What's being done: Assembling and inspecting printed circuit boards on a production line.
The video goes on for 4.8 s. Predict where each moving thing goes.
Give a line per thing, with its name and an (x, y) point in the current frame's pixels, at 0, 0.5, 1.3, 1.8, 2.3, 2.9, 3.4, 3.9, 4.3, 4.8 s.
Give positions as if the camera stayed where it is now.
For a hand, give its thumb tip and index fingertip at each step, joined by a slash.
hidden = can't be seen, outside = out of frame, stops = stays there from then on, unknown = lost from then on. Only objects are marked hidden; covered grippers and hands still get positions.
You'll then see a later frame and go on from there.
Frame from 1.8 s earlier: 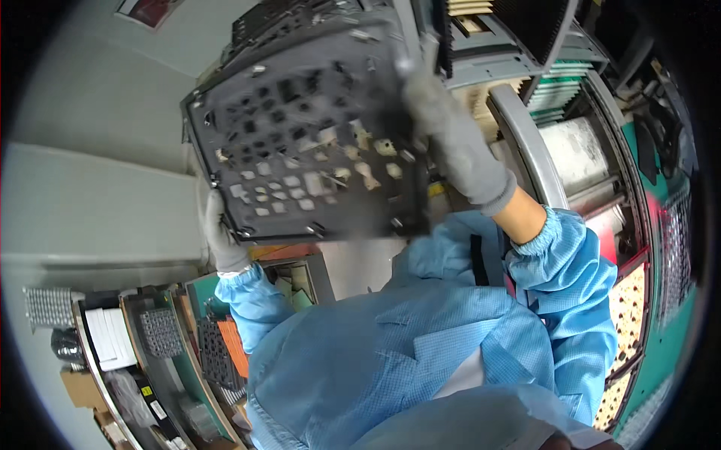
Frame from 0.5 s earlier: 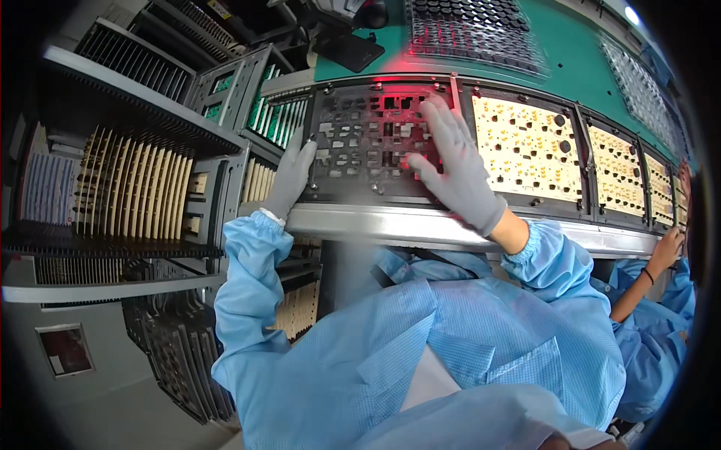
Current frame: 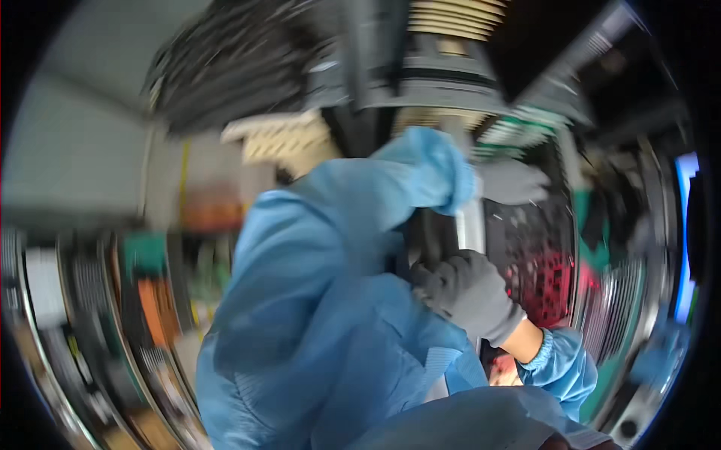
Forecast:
black perforated PCB carrier pallet: (532, 250) (532, 250) (532, 250) (532, 250) (532, 250) (532, 250) (532, 250) (542, 279) (537, 280) (529, 298)
stack of black carrier pallets: hidden (140, 338) (153, 321) (128, 316) (79, 222) (238, 20) (228, 19) stops
cream printed circuit board: outside outside outside outside outside outside outside outside outside (604, 261)
left hand: (528, 195)/(532, 187) (227, 273)/(220, 269) (155, 353)/(161, 345) (119, 345)/(123, 342) (80, 303)/(68, 283) (155, 59)/(166, 45) (172, 31)/(159, 7) outside outside (567, 230)/(571, 235)
right hand: (422, 296)/(426, 279) (346, 272)/(334, 267) (145, 282)/(155, 279) (133, 287)/(138, 292) (99, 188)/(94, 180) (263, 27)/(260, 14) (461, 219)/(497, 191) (464, 231)/(506, 195) (468, 234)/(497, 199) (594, 278)/(585, 233)

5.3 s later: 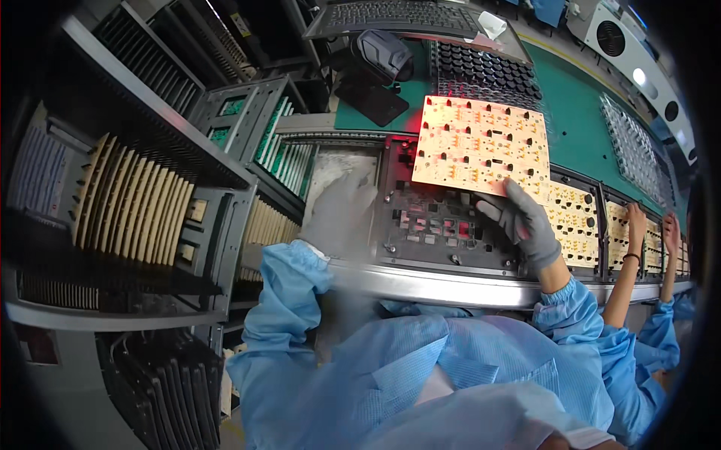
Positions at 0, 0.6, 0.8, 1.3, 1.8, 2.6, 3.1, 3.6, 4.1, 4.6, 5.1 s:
cream printed circuit board: (482, 147) (458, 169) (457, 183) (455, 224) (456, 206) (466, 207) (468, 209) stops
left hand: (379, 197)/(374, 168) (375, 192)/(373, 173) (374, 191)/(376, 175) (442, 257)/(449, 252) (456, 247)/(464, 240) (433, 231)/(426, 197) (438, 206)/(437, 197) (444, 144)/(436, 137) (414, 250)/(415, 238) (447, 147)/(448, 142) (420, 111)/(418, 102)
right hand: (516, 182)/(489, 172) (526, 120)/(492, 132) (506, 145)/(502, 120) (488, 259)/(496, 199) (491, 264)/(486, 215) (514, 226)/(516, 200) (509, 205)/(509, 182) (522, 165)/(532, 173) (516, 257)/(528, 256) (520, 152)/(521, 146) (515, 89)/(510, 85)

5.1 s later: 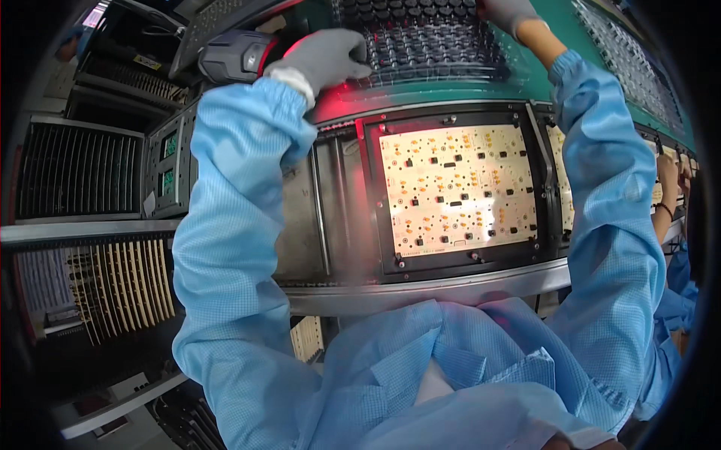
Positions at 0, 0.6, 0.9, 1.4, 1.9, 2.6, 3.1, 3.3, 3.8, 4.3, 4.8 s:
small round black component: hidden hidden (447, 73) (511, 116) (497, 121) (500, 121) (502, 121) (506, 122) (504, 124) (502, 127) (500, 129)
small round black component: hidden hidden hidden hidden (580, 236) (573, 232) (572, 231) (576, 234) (573, 239) (567, 238) (557, 234)
left hand: (362, 70)/(357, 59) (359, 65)/(341, 60) (443, 62)/(449, 54) (515, 135)/(519, 112) (495, 132)/(506, 126) (495, 132)/(509, 127) (498, 133)/(512, 128) (502, 137)/(517, 133) (504, 146)/(521, 146) (505, 143)/(514, 134) (509, 145)/(513, 133)
right hand: (483, 6)/(475, 3) outside (488, 11)/(489, 11) (520, 20)/(516, 15) (594, 236)/(585, 215) (587, 236)/(578, 216) (584, 238)/(576, 216) (587, 246)/(578, 220) (586, 243)/(577, 228) (578, 243)/(572, 227) (568, 243)/(561, 220)

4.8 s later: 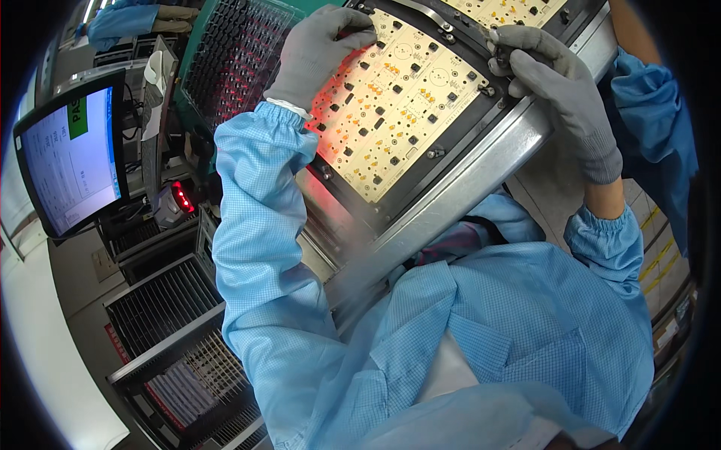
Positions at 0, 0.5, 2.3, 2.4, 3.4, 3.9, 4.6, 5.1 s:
small round black component: (356, 33) (355, 33) (325, 79) (327, 78) (318, 82) (312, 101) (312, 96) (319, 92)
small round black component: (504, 56) (494, 65) (546, 92) (551, 93) (509, 121) (534, 97) (543, 96) (540, 105)
left hand: (376, 34)/(372, 21) (363, 37)/(364, 24) (335, 81)/(334, 61) (336, 81)/(334, 62) (328, 83)/(320, 61) (312, 112)/(308, 92) (322, 105)/(317, 84) (319, 105)/(312, 86)
right hand: (519, 54)/(499, 38) (505, 60)/(484, 43) (558, 105)/(549, 66) (563, 108)/(554, 73) (537, 143)/(523, 95) (545, 105)/(529, 79) (555, 104)/(544, 81) (549, 114)/(531, 87)

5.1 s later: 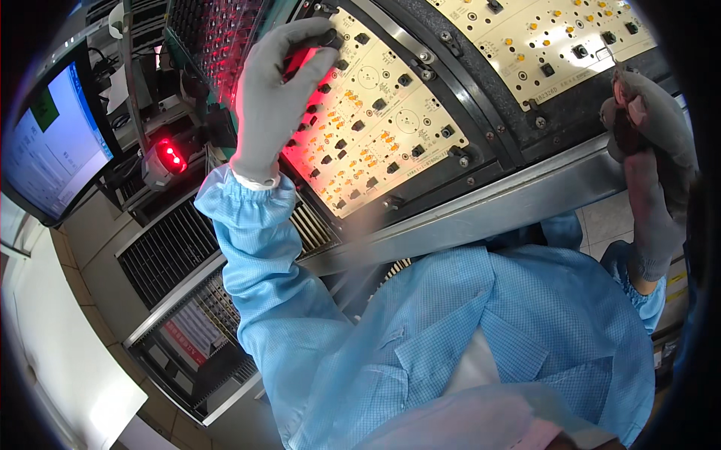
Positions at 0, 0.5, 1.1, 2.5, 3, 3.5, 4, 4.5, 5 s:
black perforated PCB carrier pallet: (367, 120) (367, 120) (367, 120) (367, 120) (367, 120) (367, 120) (367, 120) (380, 109) (377, 109)
cream printed circuit board: (367, 119) (367, 119) (367, 119) (367, 119) (367, 119) (367, 119) (367, 119) (380, 106) (380, 104)
small round black component: (331, 39) (340, 46) (324, 34) (332, 21) stops
small round black component: (626, 132) (623, 144) (619, 154) (604, 147) (600, 140) (592, 131) (621, 81) outside outside
left hand: (330, 56)/(322, 30) (334, 54)/(346, 32) (318, 47)/(317, 22) (341, 28)/(341, 1) (340, 29)/(343, 2) (334, 39)/(339, 3) (305, 186)/(280, 169) (331, 195)/(302, 177) (329, 194)/(295, 178)
right hand: (632, 149)/(623, 105) (628, 164)/(628, 122) (637, 177)/(631, 131) (619, 188)/(618, 126) (626, 195)/(625, 140) (603, 194)/(601, 143) (585, 151)/(585, 84) (438, 28)/(389, 6) (442, 31)/outside

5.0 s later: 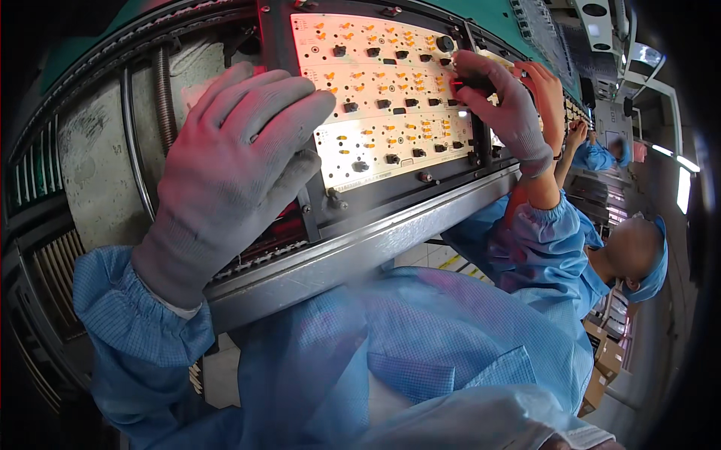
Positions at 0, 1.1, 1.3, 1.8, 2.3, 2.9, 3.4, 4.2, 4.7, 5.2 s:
black perforated PCB carrier pallet: (389, 99) (403, 97) (407, 86) stops
cream printed circuit board: (389, 97) (403, 94) (405, 81) stops
small round black component: (464, 81) (541, 270) stops
black perforated PCB carrier pallet: hidden hidden hidden hidden outside outside outside (211, 405) (218, 368) (255, 407)
left hand: (291, 157)/(326, 97) (307, 136)/(328, 85) (223, 128)/(185, 62) unknown
right hand: (465, 93)/(457, 57) (517, 113)/(511, 90) (357, 244)/(342, 217) (219, 408)/(192, 398) (183, 410)/(159, 412) outside (422, 434)/(380, 422) (314, 379)/(377, 307) (322, 367)/(372, 338) (460, 367)/(488, 350)

